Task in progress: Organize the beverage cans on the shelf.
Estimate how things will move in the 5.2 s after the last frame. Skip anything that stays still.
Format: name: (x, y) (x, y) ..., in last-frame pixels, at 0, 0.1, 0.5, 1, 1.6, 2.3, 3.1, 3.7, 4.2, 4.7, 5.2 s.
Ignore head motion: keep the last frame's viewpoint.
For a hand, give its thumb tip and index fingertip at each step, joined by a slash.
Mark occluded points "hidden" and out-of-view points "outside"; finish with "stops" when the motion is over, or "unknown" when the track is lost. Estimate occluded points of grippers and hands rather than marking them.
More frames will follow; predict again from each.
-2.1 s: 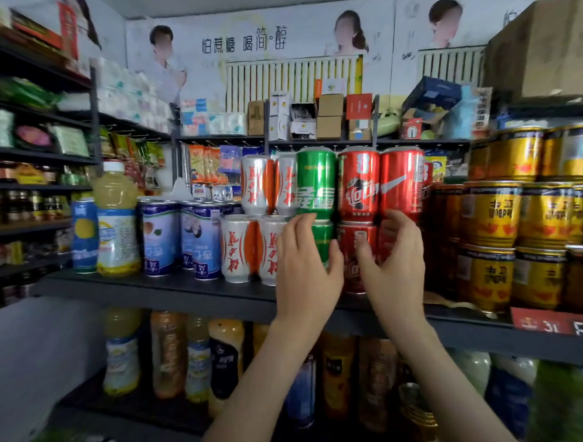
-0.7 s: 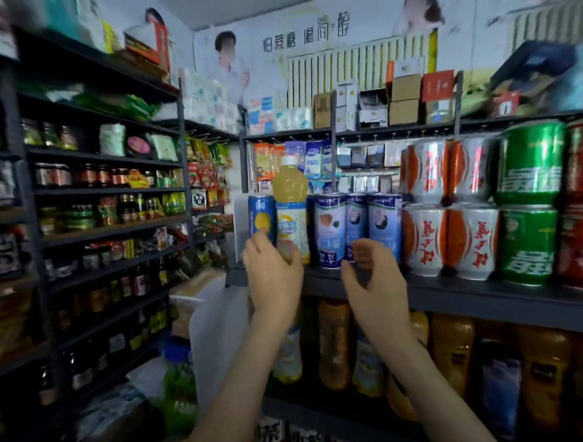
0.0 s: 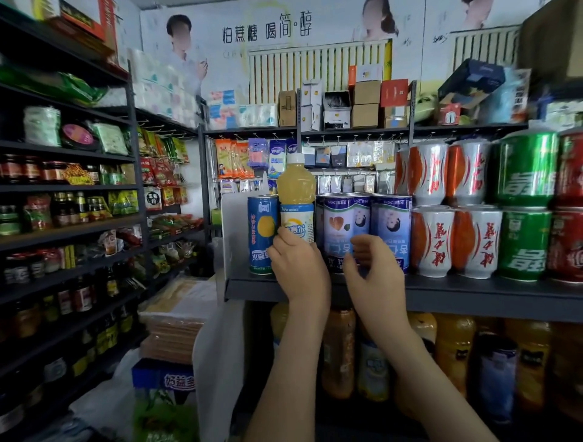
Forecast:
yellow lemon drink bottle with blue-white label: (297, 208) (299, 209) (304, 207) (355, 284) (418, 383) (410, 393) (336, 345) stops
amber tea bottle with white cap: (339, 352) (339, 352) (339, 352) (339, 344) (339, 334) (338, 356) (285, 393) outside outside outside outside
left hand: (318, 253)/(284, 236) (312, 244)/(279, 231) (319, 238)/(287, 230) (367, 343)/(334, 307) (353, 354)/(319, 338) (356, 379)/(328, 365) (304, 422)/(286, 398) outside outside outside outside
right hand: (345, 254)/(348, 239) (341, 255)/(344, 241) (321, 242)/(332, 224) (340, 317)/(345, 295) (408, 402)/(412, 376) (396, 411)/(408, 389) (328, 361)/(341, 341) outside/(440, 425) outside outside outside

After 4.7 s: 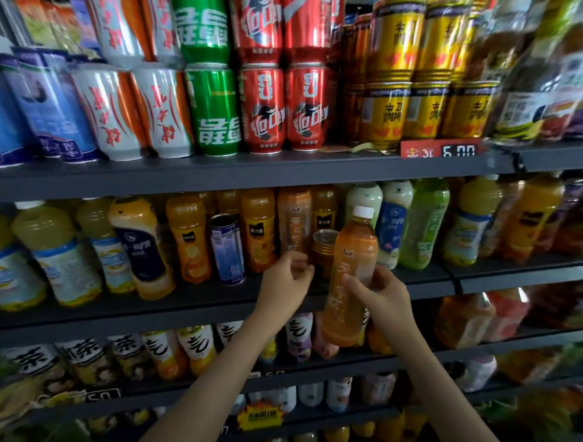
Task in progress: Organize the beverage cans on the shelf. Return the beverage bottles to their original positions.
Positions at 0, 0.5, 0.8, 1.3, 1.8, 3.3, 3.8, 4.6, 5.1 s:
amber tea bottle with white cap: (351, 276) (373, 280) (416, 288) (553, 266) (561, 239) (475, 217) stops
yellow lemon drink bottle with blue-white label: (472, 221) (472, 221) (472, 221) (472, 221) (474, 228) (362, 333) (112, 344) (86, 296) (90, 281)
milk tea bottle with dark navy label: (141, 248) (141, 248) (141, 248) (141, 248) (141, 248) (141, 248) (141, 248) (141, 248) (162, 259)
left hand: (311, 263)/(308, 255) (369, 280)/(363, 263) (412, 291)/(404, 276) (491, 239)/(462, 229) (492, 241)/(471, 237) (377, 348)/(353, 323) (128, 362)/(113, 347) (109, 307)/(88, 293) (103, 296)/(85, 270)
right hand: (343, 276)/(353, 268) (367, 277)/(377, 272) (408, 284)/(418, 282) (545, 263)/(547, 261) (550, 246)/(550, 241) (371, 350)/(361, 340) (107, 361)/(111, 334) (132, 266)/(159, 241) (141, 279)/(165, 260)

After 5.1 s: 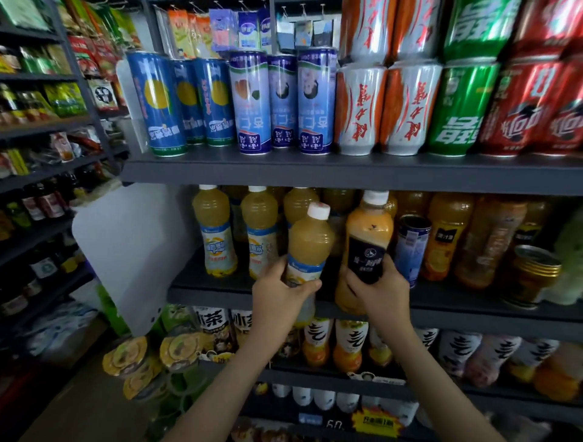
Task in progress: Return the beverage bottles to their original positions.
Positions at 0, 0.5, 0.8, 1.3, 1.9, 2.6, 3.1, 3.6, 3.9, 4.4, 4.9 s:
yellow lemon drink bottle with blue-white label: (307, 264) (336, 239) (335, 237) (341, 242) stops
milk tea bottle with dark navy label: (366, 253) (417, 263) (421, 271) outside outside outside outside outside outside outside outside
left hand: (318, 280)/(301, 253) (351, 248)/(328, 237) (351, 251)/(315, 232) (506, 298)/(495, 280) outside outside outside/(574, 236) outside outside outside outside
right hand: (344, 269)/(362, 254) (389, 278)/(411, 261) (392, 287)/(417, 269) (549, 313)/(574, 305) outside outside outside outside outside outside outside

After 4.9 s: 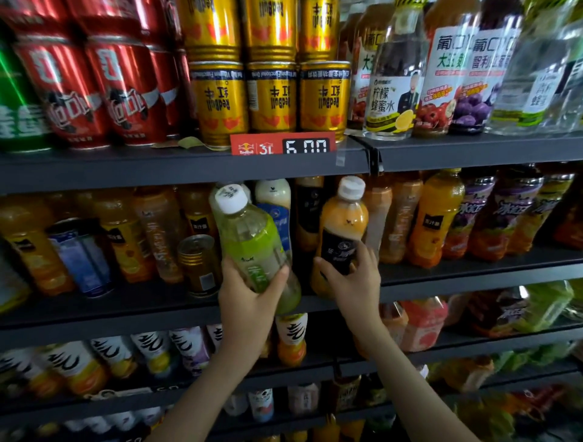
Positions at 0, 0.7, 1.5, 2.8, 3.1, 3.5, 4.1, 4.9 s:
milk tea bottle with dark navy label: (341, 237) (316, 222) stops
green tea bottle with white cap: (256, 251) (230, 281) (512, 333) outside outside outside outside (527, 258)
left hand: (286, 268)/(256, 247) (250, 292)/(229, 267) (540, 359)/(501, 318) outside outside outside outside (542, 274)/(517, 254)
right hand: (317, 257)/(339, 238) (286, 253)/(323, 222) (498, 345)/(501, 329) outside outside outside outside/(582, 283) (528, 270)/(508, 252)

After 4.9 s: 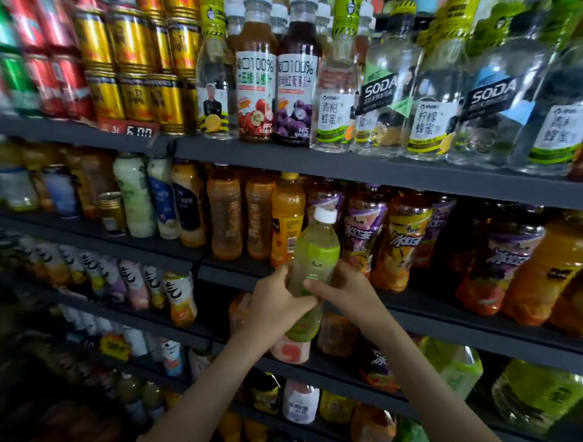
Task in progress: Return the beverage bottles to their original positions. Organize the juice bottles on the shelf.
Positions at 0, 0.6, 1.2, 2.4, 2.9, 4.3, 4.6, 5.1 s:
green tea bottle with white cap: (312, 272) (278, 251) (277, 264) (441, 276) (358, 239) (359, 233) stops
iced tea bottle with purple cap and label: (363, 230) (363, 230) (363, 230) (333, 246) (296, 235) (456, 257) (441, 247) (447, 243)
left hand: (320, 291)/(310, 267) (236, 225)/(211, 210) (249, 243)/(235, 221) (349, 273)/(322, 248) (310, 261)/(290, 236) (389, 270)/(383, 250) (369, 262)/(365, 245) (343, 261)/(338, 244)
right hand: (304, 281)/(310, 265) (269, 255)/(279, 250) (268, 265)/(281, 264) (414, 283)/(430, 279) (347, 237)/(371, 235) (440, 258)/(468, 248) (429, 247)/(463, 235) (381, 247)/(422, 238)

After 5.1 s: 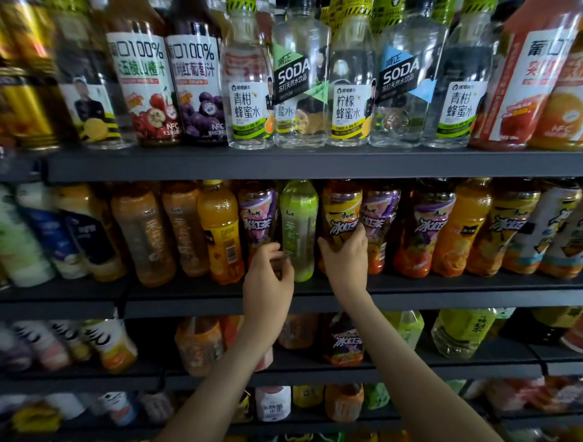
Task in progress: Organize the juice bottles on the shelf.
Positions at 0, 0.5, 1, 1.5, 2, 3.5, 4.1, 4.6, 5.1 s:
iced tea bottle with yellow cap and label: (342, 223) (344, 236) (353, 253) (472, 281) outside (490, 226) (475, 265) hidden hidden
orange juice bottle with yellow cap: (463, 227) (463, 227) (463, 227) (463, 227) (459, 218) (414, 246) (262, 338) outside (18, 309)
left hand: (287, 260)/(279, 244) (300, 263)/(290, 245) (366, 283)/(342, 252) (479, 294)/(460, 277) (479, 251)/(448, 230) (448, 290)/(404, 263) (281, 382)/(239, 354) outside (4, 347)/(4, 314)
right hand: (321, 237)/(357, 220) (327, 250)/(357, 236) (345, 281)/(360, 266) (450, 307)/(454, 281) (556, 282)/(562, 268) (465, 263)/(487, 242) (260, 391)/(273, 356) outside outside/(6, 314)

